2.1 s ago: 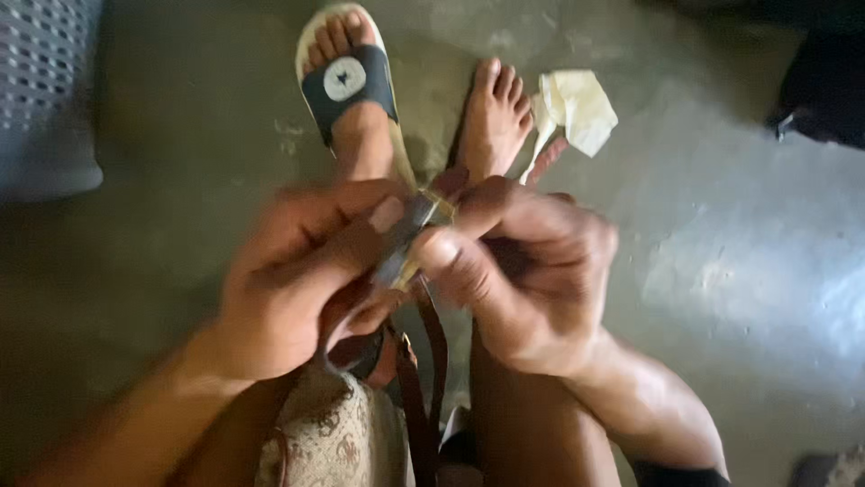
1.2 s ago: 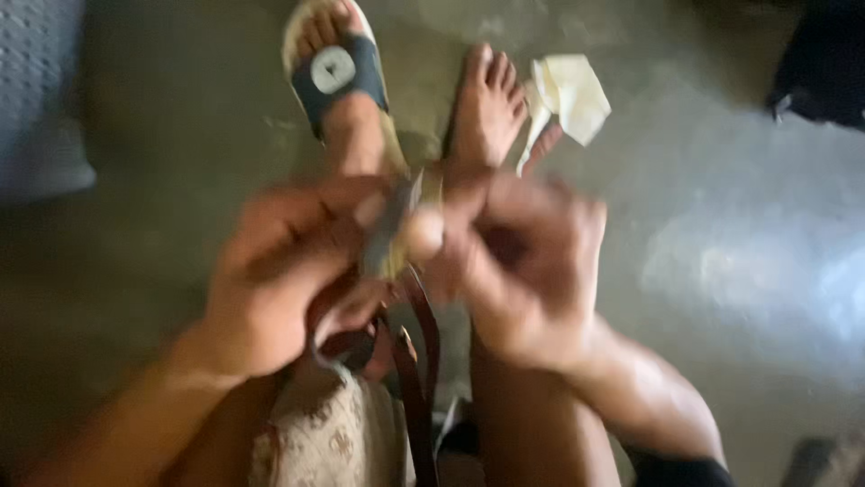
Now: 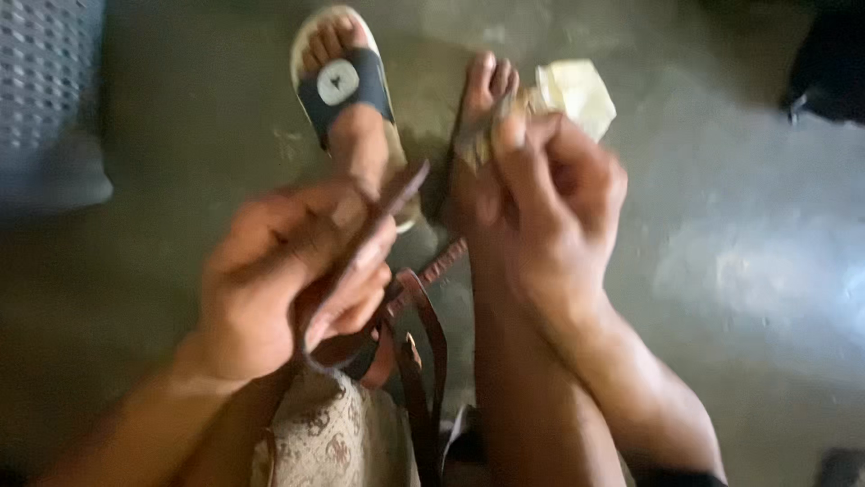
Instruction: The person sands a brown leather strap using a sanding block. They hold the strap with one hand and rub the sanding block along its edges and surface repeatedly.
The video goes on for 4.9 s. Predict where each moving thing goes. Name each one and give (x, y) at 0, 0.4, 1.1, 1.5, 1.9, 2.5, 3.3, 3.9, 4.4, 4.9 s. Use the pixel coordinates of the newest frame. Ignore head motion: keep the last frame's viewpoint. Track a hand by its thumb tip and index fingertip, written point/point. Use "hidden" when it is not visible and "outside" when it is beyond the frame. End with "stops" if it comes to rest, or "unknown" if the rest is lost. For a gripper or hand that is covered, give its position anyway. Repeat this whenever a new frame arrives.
small folded grey and yellow sanding block: (489, 129) (487, 153) (445, 204) (361, 261) (333, 283) (347, 256) (392, 191) (397, 143) (352, 266) (403, 144)
brown leather bag strap: (354, 254) (354, 249) (357, 252) (359, 248) (347, 245) (337, 245) (352, 264) (342, 257) (344, 271) (355, 250)
left hand: (353, 209)/(357, 269) (348, 212)/(356, 270) (357, 210)/(355, 274) (357, 196)/(363, 257) (339, 194)/(342, 259) (337, 199)/(342, 268) (361, 216)/(353, 296) (367, 202)/(350, 263) (374, 207)/(362, 260) (365, 201)/(373, 264)
right hand: (505, 109)/(506, 162) (504, 146)/(508, 196) (486, 199)/(486, 232) (369, 273)/(382, 279) (373, 244)/(394, 267) (368, 250)/(364, 287) (408, 182)/(441, 227) (409, 140)/(453, 199) (359, 263)/(407, 292) (414, 143)/(443, 202)

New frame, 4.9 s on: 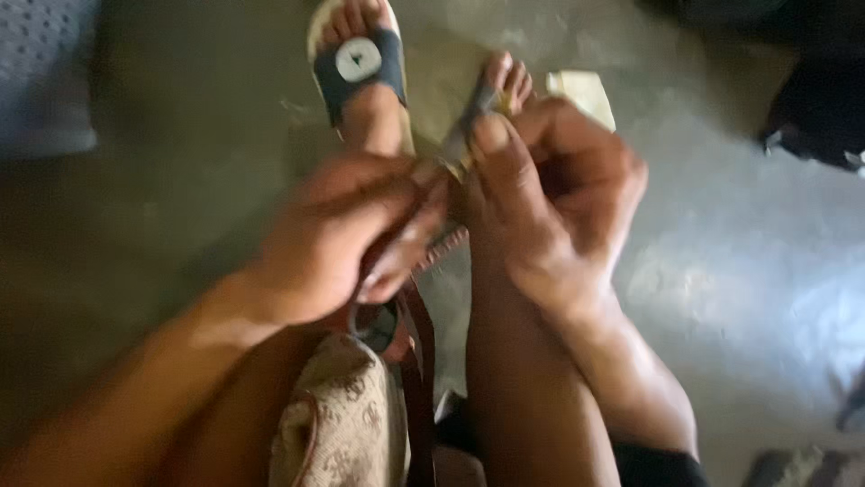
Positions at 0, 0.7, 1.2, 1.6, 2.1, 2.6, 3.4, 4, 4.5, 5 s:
small folded grey and yellow sanding block: (474, 124) (499, 128) (461, 191) (477, 156) (432, 220) (478, 116) (454, 135) (492, 150) (456, 186) (549, 122)
brown leather bag strap: (409, 223) (411, 210) (417, 239) (427, 227) (405, 255) (402, 199) (402, 200) (423, 205) (421, 223) (420, 199)
left hand: (428, 176)/(424, 239) (429, 164)/(414, 235) (429, 174)/(447, 250) (434, 171)/(410, 245) (416, 179)/(405, 249) (414, 171)/(401, 252) (410, 161)/(395, 243) (423, 165)/(414, 222) (424, 164)/(420, 220) (420, 154)/(416, 230)
right hand: (488, 124)/(502, 185) (510, 153)/(517, 203) (472, 178)/(483, 238) (498, 167)/(486, 238) (528, 122)/(473, 127) (528, 139)/(512, 163) (487, 131)/(498, 192) (506, 169)/(502, 193) (491, 164)/(495, 197) (574, 129)/(551, 171)

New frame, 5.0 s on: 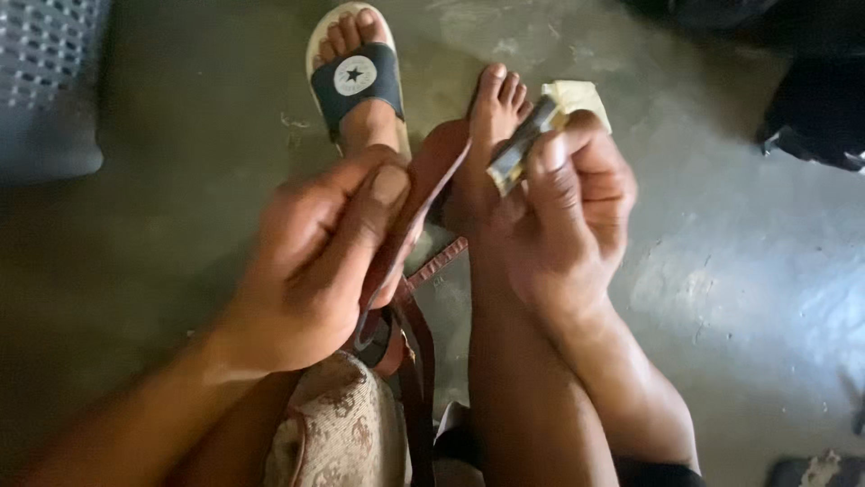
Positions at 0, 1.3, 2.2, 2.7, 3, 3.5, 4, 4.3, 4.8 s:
small folded grey and yellow sanding block: (524, 143) (481, 186) (515, 118) (581, 85) (557, 127) (554, 137) (578, 192) (530, 202) (488, 217)
brown leather bag strap: (404, 222) (449, 239) (452, 231) (465, 227) (451, 226) (474, 229) (474, 246) (457, 260) (440, 270)
left hand: (401, 180)/(402, 252) (445, 221)/(448, 206) (445, 236)/(465, 201) (424, 244)/(459, 202) (421, 243)/(449, 198) (426, 257)/(452, 184) (429, 294)/(450, 228) (462, 238)/(471, 191) (443, 238)/(442, 192)
right hand: (549, 150)/(530, 189) (516, 159)/(516, 207) (534, 147)/(523, 219) (588, 79)/(580, 142) (578, 123)/(578, 175) (578, 132)/(582, 189) (624, 198)/(595, 223) (561, 195)/(545, 227) (549, 161)/(524, 225)

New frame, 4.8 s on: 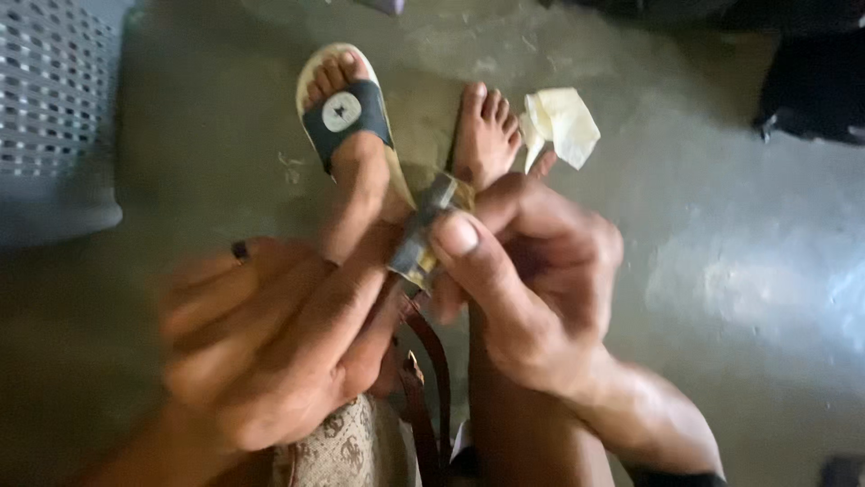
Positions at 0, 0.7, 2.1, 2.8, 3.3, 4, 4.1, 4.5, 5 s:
small folded grey and yellow sanding block: (427, 230) (449, 143) (427, 225) (436, 191) (520, 81) (494, 197) (447, 250) (421, 280) (427, 175)
brown leather bag strap: (392, 281) (397, 249) (397, 281) (401, 268) (405, 271) (421, 270) (406, 290) (396, 313) (388, 277)
left hand: (392, 252)/(388, 211) (398, 281)/(393, 210) (396, 291)/(400, 229) (390, 322)/(397, 209) (397, 283)/(392, 227) (395, 328)/(396, 236) (397, 320)/(395, 239) (406, 323)/(393, 241) (386, 305)/(400, 251)
right hand: (471, 176)/(465, 234) (467, 178)/(463, 235) (452, 194)/(458, 242) (482, 222)/(442, 285) (531, 79)/(530, 142) (509, 217)/(507, 246) (482, 223)/(483, 255) (461, 234)/(454, 273) (454, 199)/(463, 250)

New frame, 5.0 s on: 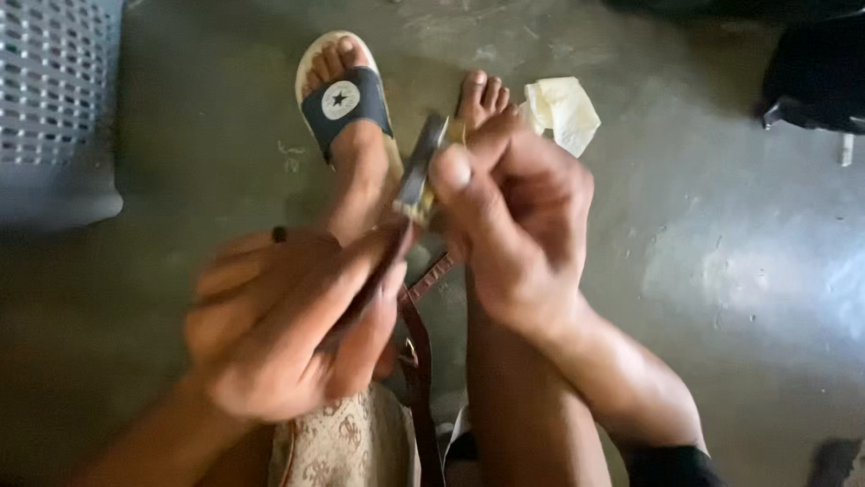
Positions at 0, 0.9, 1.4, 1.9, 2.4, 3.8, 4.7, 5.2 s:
small folded grey and yellow sanding block: (426, 166) (431, 231) (527, 129) (425, 227) (440, 185) (481, 229) (436, 242) (454, 147)
brown leather bag strap: (388, 264) (393, 280) (393, 227) (393, 275) (408, 253) (404, 229) (412, 250) (396, 230)
left hand: (386, 290)/(399, 240) (387, 276)/(406, 218) (374, 250)/(395, 193) (389, 282)/(404, 211) (396, 283)/(415, 231) (381, 251)/(406, 196) (407, 235)/(391, 287) (385, 214)/(369, 289)
right hand: (451, 189)/(461, 239) (450, 200)/(469, 244) (543, 132)/(521, 173) (478, 151)/(465, 217) (453, 206)/(475, 251) (494, 234)/(480, 239) (457, 225)/(460, 236) (459, 184)/(465, 224)

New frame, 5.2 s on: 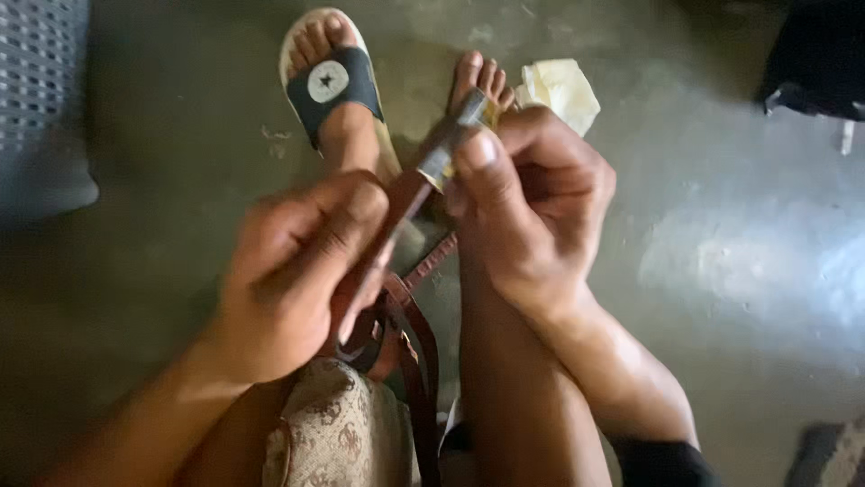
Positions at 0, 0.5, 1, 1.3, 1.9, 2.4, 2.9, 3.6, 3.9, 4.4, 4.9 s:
small folded grey and yellow sanding block: (456, 138) (405, 234) (427, 154) (401, 241) (504, 174) (431, 222) (439, 159) (413, 238) (406, 213) (442, 149) (503, 198)
brown leather bag strap: (392, 233) (382, 266) (371, 247) (374, 277) (382, 245) (382, 273) (374, 244) (382, 276) (368, 263) (381, 235) (394, 229)
left hand: (380, 216)/(363, 298) (375, 213)/(360, 295) (362, 214)/(365, 294) (364, 208)/(359, 300) (359, 216)/(367, 303) (385, 221)/(362, 303) (378, 218)/(367, 304) (377, 219)/(370, 296) (373, 211)/(352, 302) (368, 219)/(359, 285) (379, 223)/(400, 249)
right hand: (462, 180)/(467, 223) (438, 194)/(453, 231) (441, 188)/(447, 228) (437, 190)/(450, 226) (522, 166)/(506, 198) (457, 190)/(464, 240) (446, 205)/(454, 250) (418, 233)/(430, 255) (444, 189)/(451, 230) (460, 180)/(454, 234) (521, 194)/(517, 215)

